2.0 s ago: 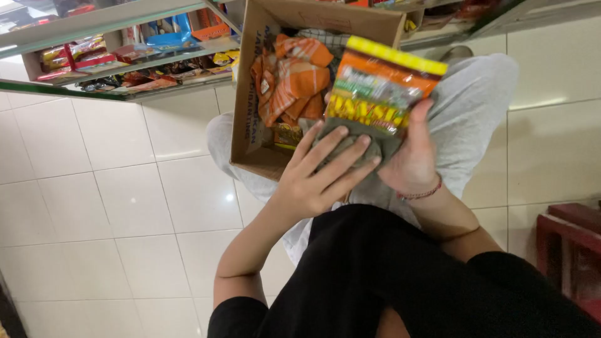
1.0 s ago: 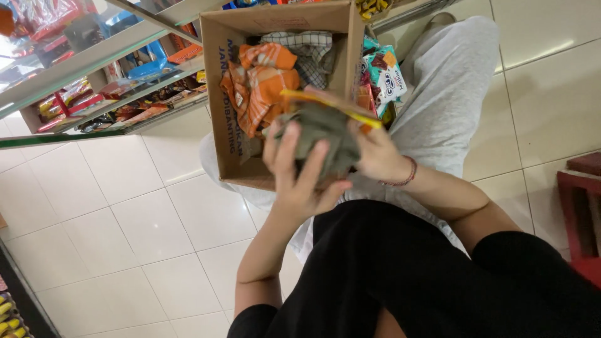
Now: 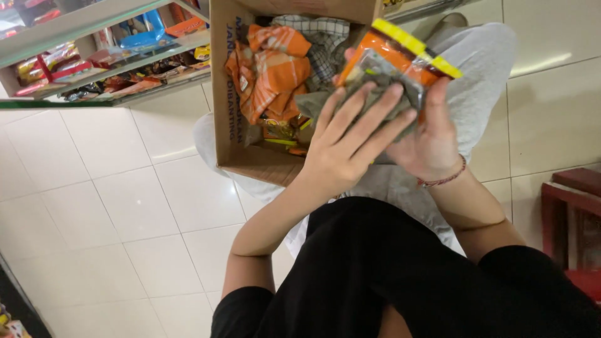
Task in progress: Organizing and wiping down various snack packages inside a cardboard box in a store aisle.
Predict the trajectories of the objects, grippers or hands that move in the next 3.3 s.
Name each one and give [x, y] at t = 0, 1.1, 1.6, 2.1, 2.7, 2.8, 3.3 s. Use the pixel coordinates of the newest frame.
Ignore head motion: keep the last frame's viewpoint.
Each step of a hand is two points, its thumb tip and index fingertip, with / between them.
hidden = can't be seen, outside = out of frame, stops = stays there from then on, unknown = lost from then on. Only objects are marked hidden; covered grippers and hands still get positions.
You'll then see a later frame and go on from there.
orange and yellow snack packet: [399, 68] hidden [325, 85] [425, 69] [417, 93] [431, 87] [501, 53]
orange plaid cloth: [269, 75] [256, 65] [280, 87] [323, 75] [401, 146] [379, 92] [335, 108]
left hand: [378, 127]/[404, 106] [244, 53]/[226, 48] [348, 86]/[309, 67] [342, 128]/[315, 79] [391, 164]/[390, 151] [413, 148]/[386, 109] [343, 146]/[328, 116]
right hand: [452, 77]/[375, 53] [314, 57]/[304, 18] [356, 113]/[312, 94] [499, 67]/[434, 36] [462, 94]/[405, 89] [462, 94]/[401, 87] [581, 34]/outside

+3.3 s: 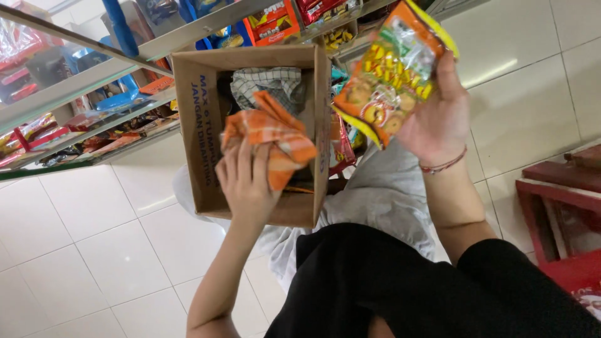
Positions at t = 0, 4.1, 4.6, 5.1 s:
orange plaid cloth: [272, 139] [226, 155] [226, 155] [277, 148]

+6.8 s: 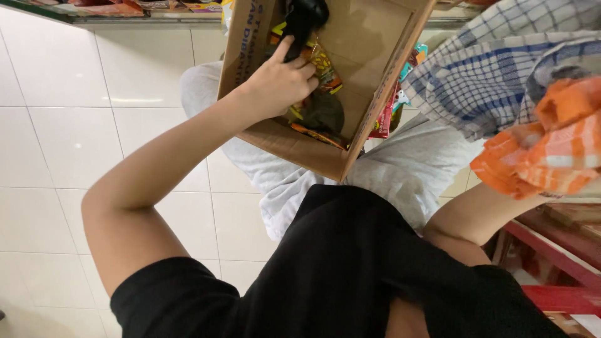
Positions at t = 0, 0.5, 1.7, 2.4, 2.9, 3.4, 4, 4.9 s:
orange and yellow snack packet: [321, 68] [251, 96] [440, 132] [428, 115] [418, 110] [398, 82] [399, 153] [392, 171]
olive green cloth: [322, 113] [322, 113] [322, 113] [332, 130] [343, 115] [413, 137] [432, 108] [427, 121]
orange plaid cloth: hidden [354, 72] [364, 129] stops
white and blue checkered cloth: hidden [287, 33] [353, 78] stops
black handheld barcode scanner: [302, 23] hidden outside stops
left hand: [288, 92]/[301, 85] [248, 120]/[232, 91] [302, 68]/[303, 37] [317, 129]/[331, 113] [320, 111]/[341, 91] [401, 167]/[426, 147] [407, 137]/[430, 101] [407, 146]/[453, 127]

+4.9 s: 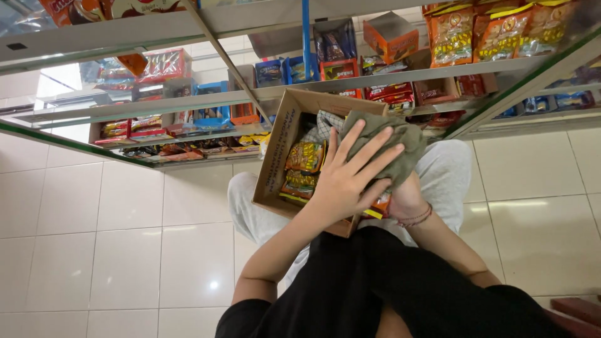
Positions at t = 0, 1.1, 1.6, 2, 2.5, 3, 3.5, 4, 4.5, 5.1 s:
orange and yellow snack packet: [379, 205] [435, 136] [411, 144] [406, 160] [378, 161] [367, 143] [428, 143] [423, 148] [407, 138] [385, 125]
olive green cloth: [385, 148] [353, 155] [384, 171] [376, 164] [353, 128] [367, 156] [302, 153] stops
orange plaid cloth: [351, 168] [351, 168] [351, 168] [351, 168] [351, 168] [351, 168] [351, 168] [340, 146] [355, 124] [373, 193]
left hand: [379, 170]/[398, 145] [348, 167]/[346, 142] [376, 198]/[382, 170] [372, 192]/[382, 171] [356, 158]/[361, 132] [361, 187]/[375, 171] [320, 175]/[331, 160] [334, 156]/[341, 136] [359, 156]/[339, 106] [371, 191]/[369, 172]
right hand: [399, 146]/[378, 130] [488, 135]/[453, 100] [437, 150]/[421, 109] [431, 176]/[373, 129] [402, 160]/[358, 139] [417, 136]/[352, 129] [486, 135]/[430, 112] [470, 145]/[421, 119] [378, 156]/[349, 127] [429, 119]/[363, 104]

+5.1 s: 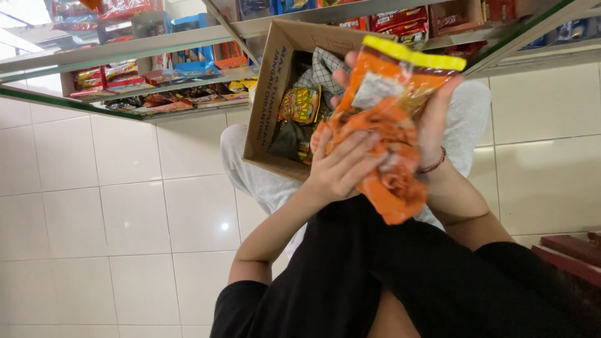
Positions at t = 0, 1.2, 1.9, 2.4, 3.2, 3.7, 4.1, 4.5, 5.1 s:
orange and yellow snack packet: [394, 84] [378, 90] [394, 134] [459, 73] outside outside outside outside outside
orange plaid cloth: [380, 160] [373, 144] [309, 115] [307, 140] stops
left hand: [377, 163]/[375, 142] [377, 136]/[376, 111] [343, 76]/[309, 43] [348, 102]/[347, 73] outside outside outside outside outside
right hand: [453, 74]/[367, 56] [400, 100]/[366, 82] [422, 141]/[381, 108] [467, 77]/[473, 48] unknown

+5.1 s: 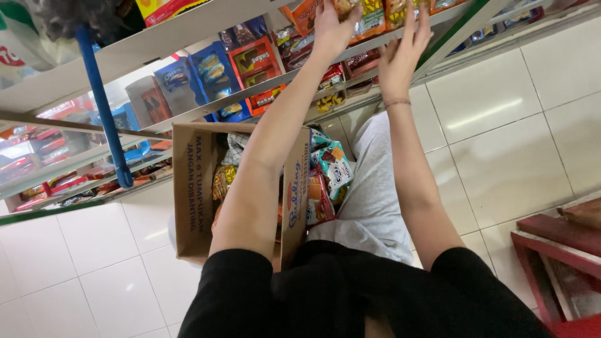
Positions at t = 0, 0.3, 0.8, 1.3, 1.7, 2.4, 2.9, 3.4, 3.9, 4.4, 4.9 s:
orange and yellow snack packet: [224, 181] [224, 181] [224, 181] [224, 181] [224, 181] [234, 190] [348, 162] [351, 179] [280, 205] [285, 215] [266, 186]
olive green cloth: [219, 268] [219, 268] [219, 268] [219, 268] [219, 268] [219, 268] [229, 240] [236, 222] [294, 277] [233, 239] [273, 220]
orange plaid cloth: [266, 215] [266, 215] [266, 215] [285, 219] [257, 248] [177, 290] [212, 284] outside stops
left hand: [360, 10]/outside [360, 22]/outside [251, 186]/[235, 154] [264, 238]/[269, 226] [232, 267]/[247, 250] [189, 286]/[168, 279] [232, 236]/[213, 225] [241, 211]/[229, 201] [285, 308]/[255, 282] [242, 266]/[207, 247] [272, 252]/[260, 230]
right hand: [395, 37]/[409, 5] [395, 112]/[410, 87] [384, 162]/[394, 140] [338, 193]/[334, 178] [269, 218]/[230, 209] [259, 204]/[248, 199] [377, 146]/[348, 141] [379, 180]/[357, 161] [316, 249]/[297, 215] [293, 232]/[269, 213] [297, 216]/[270, 206]

